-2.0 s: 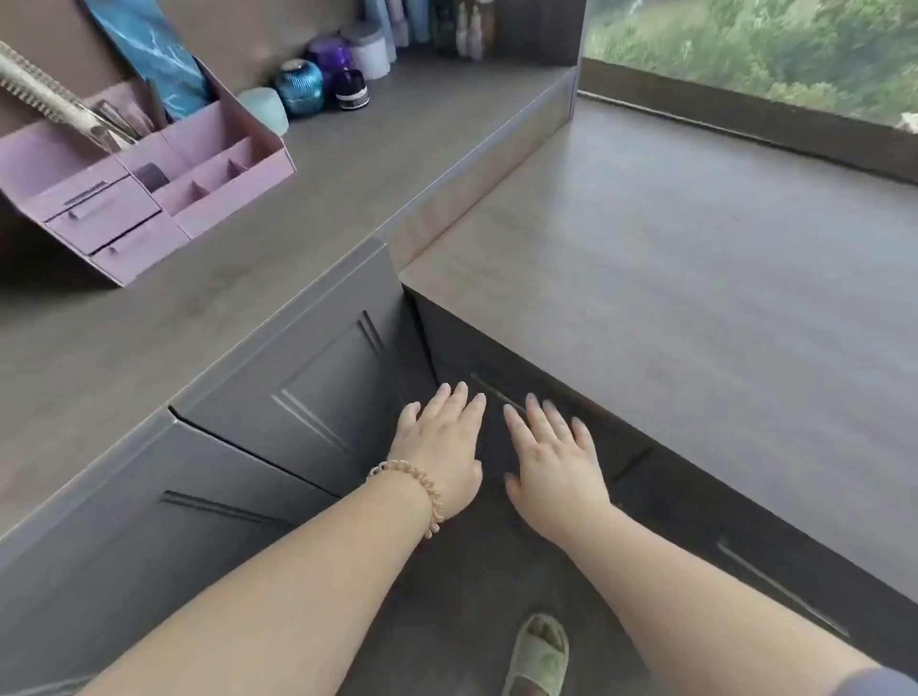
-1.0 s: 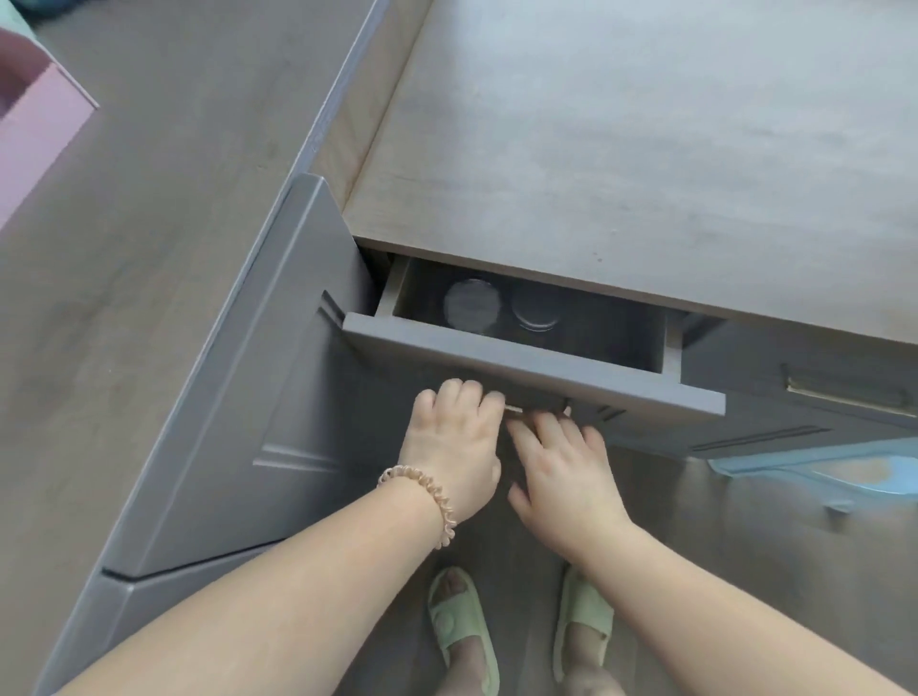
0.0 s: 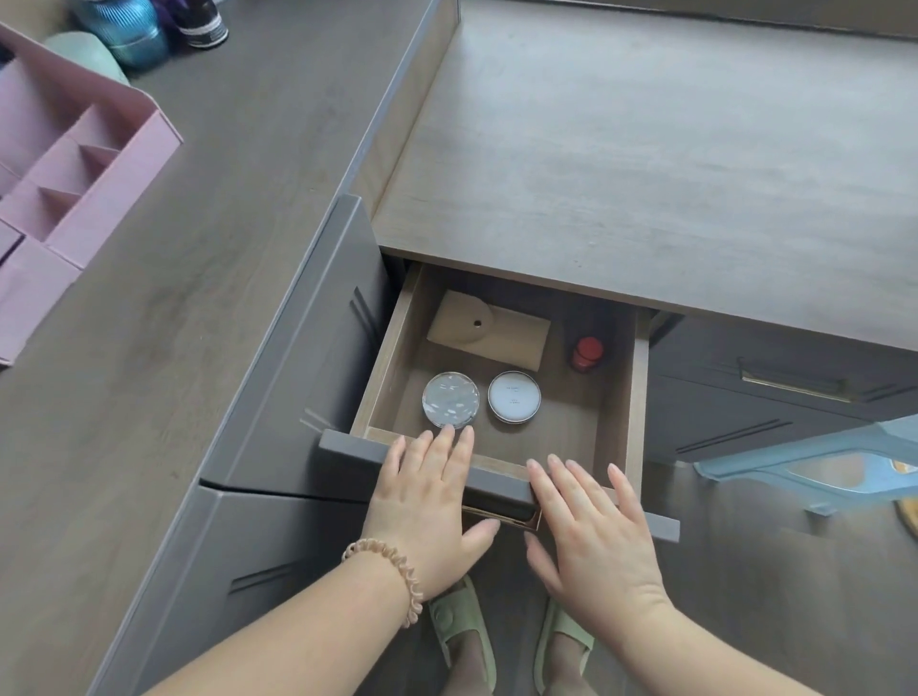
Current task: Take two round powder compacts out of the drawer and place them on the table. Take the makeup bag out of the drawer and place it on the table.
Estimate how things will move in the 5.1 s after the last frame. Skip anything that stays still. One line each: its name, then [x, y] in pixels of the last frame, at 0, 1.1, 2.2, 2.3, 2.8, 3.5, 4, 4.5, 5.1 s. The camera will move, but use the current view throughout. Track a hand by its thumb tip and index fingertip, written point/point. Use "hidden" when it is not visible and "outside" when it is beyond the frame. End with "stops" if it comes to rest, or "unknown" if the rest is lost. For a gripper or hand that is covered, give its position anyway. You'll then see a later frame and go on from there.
wooden drawer with gray front: [502, 409] [500, 390] stops
round compact with rippled lid: [450, 400] [462, 411] outside outside outside outside outside stops
smooth silver round compact: [514, 396] [510, 407] outside outside outside outside outside stops
left hand: [501, 502]/[468, 413] [461, 430]/[450, 388] outside outside outside outside outside [661, 428]/[610, 355] [515, 378]/[478, 330]
right hand: [532, 536]/[538, 477] [518, 429]/[513, 367] outside outside outside outside outside [748, 428]/[721, 367] [529, 373]/[515, 342]

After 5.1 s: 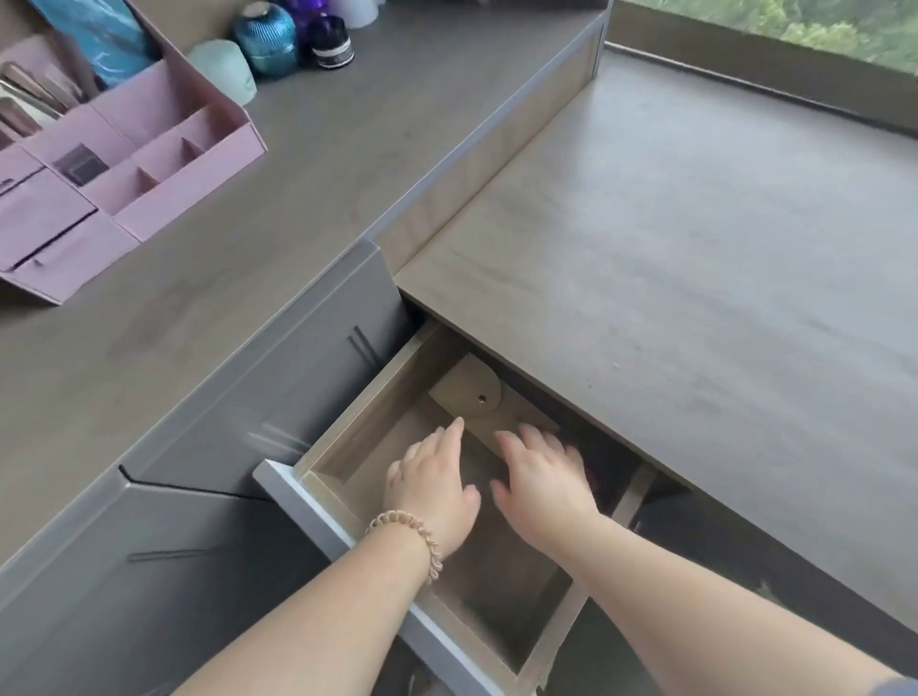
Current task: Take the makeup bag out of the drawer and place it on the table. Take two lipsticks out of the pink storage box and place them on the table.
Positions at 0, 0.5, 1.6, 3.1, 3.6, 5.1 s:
beige makeup pouch: [491, 409] [475, 425] outside outside outside hidden
left hand: [472, 473]/[458, 408] [450, 477]/[454, 423] outside outside outside outside
right hand: [492, 473]/[496, 433] [481, 476]/[495, 440] outside outside outside [92, 352]/outside

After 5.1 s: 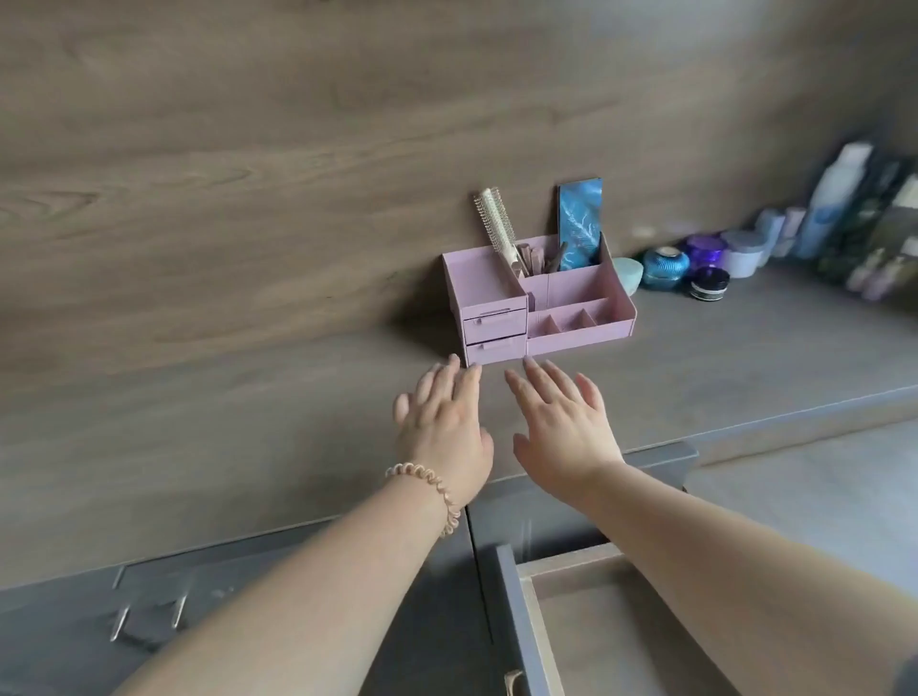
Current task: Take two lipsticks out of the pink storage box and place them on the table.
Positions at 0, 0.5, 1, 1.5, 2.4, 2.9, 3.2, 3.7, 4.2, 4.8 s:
small pink organizer drawer: [495, 349] [486, 349] [484, 356] [497, 374] [509, 387] stops
black lipstick with red tip: hidden hidden hidden [479, 357] [487, 359] [490, 346] [625, 334] outside hidden hidden
slim pink lipstick with white cap: hidden hidden hidden [504, 355] [505, 371] [519, 342] [641, 325] outside hidden hidden
left hand: [479, 417]/[474, 352] [457, 356]/[464, 299] [447, 357]/[466, 308] [445, 346]/[465, 294] [494, 376]/[486, 380] [490, 358]/[489, 378] [630, 355]/[642, 343] outside unknown
right hand: [514, 426]/[508, 361] [497, 382]/[486, 337] [506, 364]/[497, 362] [534, 407]/[514, 399] [506, 357]/[512, 346] [520, 331]/[546, 373] [645, 349]/[643, 322] outside unknown

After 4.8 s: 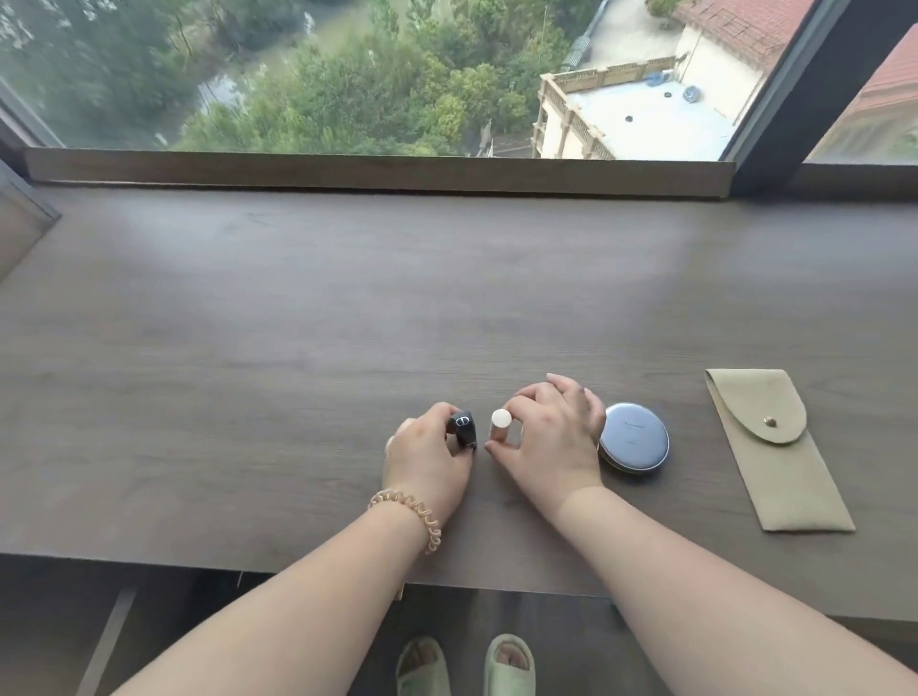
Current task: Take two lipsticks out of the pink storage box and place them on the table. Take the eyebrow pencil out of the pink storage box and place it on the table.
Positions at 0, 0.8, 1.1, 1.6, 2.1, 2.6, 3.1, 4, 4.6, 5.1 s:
pair of brown eyebrow pencils: outside outside outside outside outside outside outside outside [338, 544] [789, 506]
left hand: [469, 433]/[464, 424] [58, 458]/outside outside unknown
right hand: [492, 437]/[505, 424] [126, 460]/[151, 381] outside outside outside outside outside outside [323, 553]/[329, 525] [853, 526]/[857, 511]

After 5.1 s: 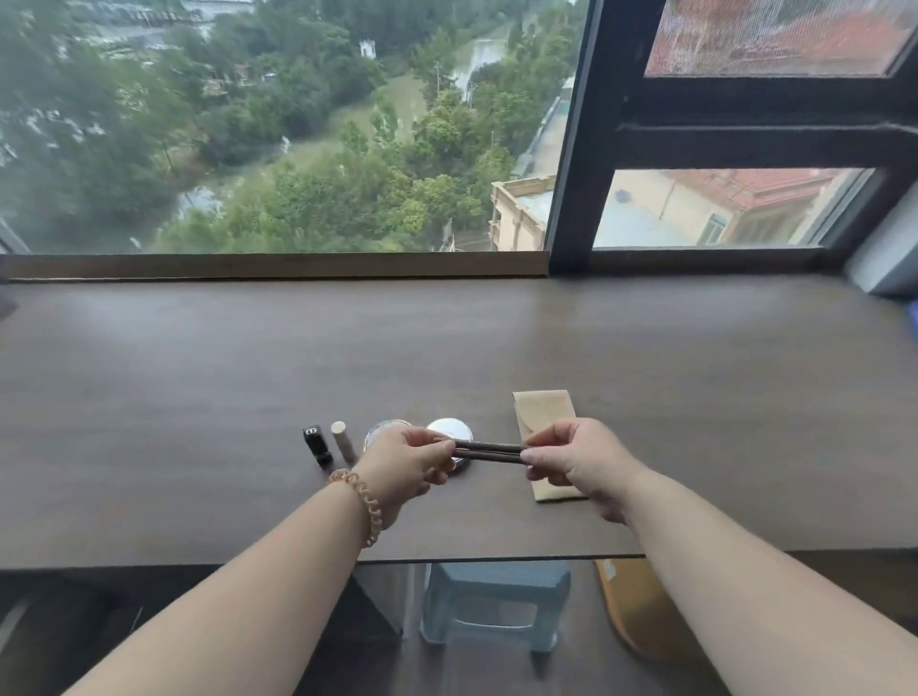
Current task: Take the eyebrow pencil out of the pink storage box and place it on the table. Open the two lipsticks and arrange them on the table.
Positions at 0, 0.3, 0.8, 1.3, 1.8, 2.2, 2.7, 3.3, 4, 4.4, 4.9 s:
black lipstick with red tip: [318, 448] [318, 448] [318, 448] [318, 448] [318, 448] [318, 448] [323, 441] [299, 345] [322, 338] [401, 372] [327, 360]
black lipstick cap: hidden hidden hidden hidden hidden hidden hidden hidden hidden [111, 205] [281, 363]
pair of brown eyebrow pencils: [488, 452] [488, 444] [492, 437] [494, 434] [492, 442] stops
left hand: [452, 444]/[455, 448] [470, 411]/[468, 416] [483, 459]/[491, 468] [495, 454]/[502, 464] [429, 449]/[430, 444] [303, 461]/[299, 453] [309, 432]/[316, 427] [293, 323]/[291, 330] [313, 293]/[312, 331] [97, 167]/[116, 174] [332, 357]/[320, 357]
right hand: [521, 460]/[524, 450] [508, 476]/[504, 476] [491, 457]/[499, 462] [509, 457]/[516, 471] [468, 436]/[473, 451] [344, 437]/[349, 426] [330, 432]/[344, 405] [267, 350]/[289, 350] [298, 341]/[313, 345] [379, 384]/[385, 383] [310, 368]/[301, 362]

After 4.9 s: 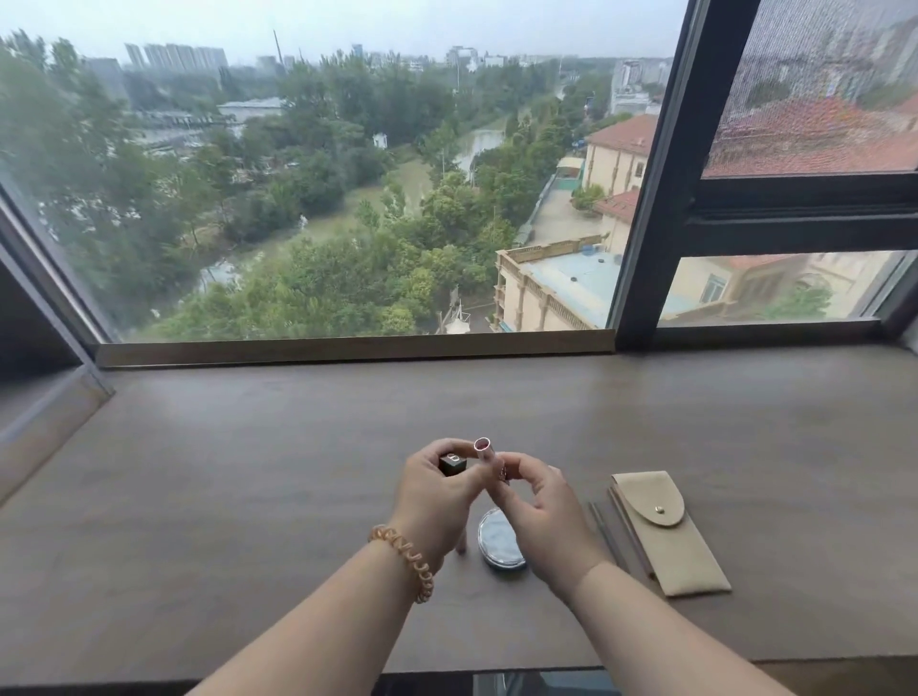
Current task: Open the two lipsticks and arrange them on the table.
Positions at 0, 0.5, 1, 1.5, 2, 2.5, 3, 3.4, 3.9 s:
black lipstick with red tip: [488, 459] [481, 461] [474, 469] [474, 469] [458, 466] [422, 513] [433, 526] stops
black lipstick cap: [452, 465] [440, 467] [434, 470] [432, 470] [420, 473] [403, 518] [412, 537] [401, 541] [401, 546]
slim pink lipstick with white cap: [462, 542] [462, 542] [462, 542] [462, 542] [462, 542] [462, 542] [462, 542] [463, 526] [479, 522]
left hand: [503, 459]/[488, 458] [488, 458]/[477, 459] [481, 460]/[468, 459] [480, 461]/[468, 461] [465, 462]/[454, 459] [430, 508]/[429, 511] [441, 527]/[434, 514] [409, 545]/[406, 534] [419, 553]/[404, 526]
right hand: [483, 470]/[479, 465] [472, 483]/[475, 460] [477, 488]/[475, 471] [479, 487]/[474, 478] [466, 486]/[462, 476] [489, 513]/[486, 501] [455, 529]/[460, 504] [454, 518]/[457, 509] [472, 514]/[476, 512]

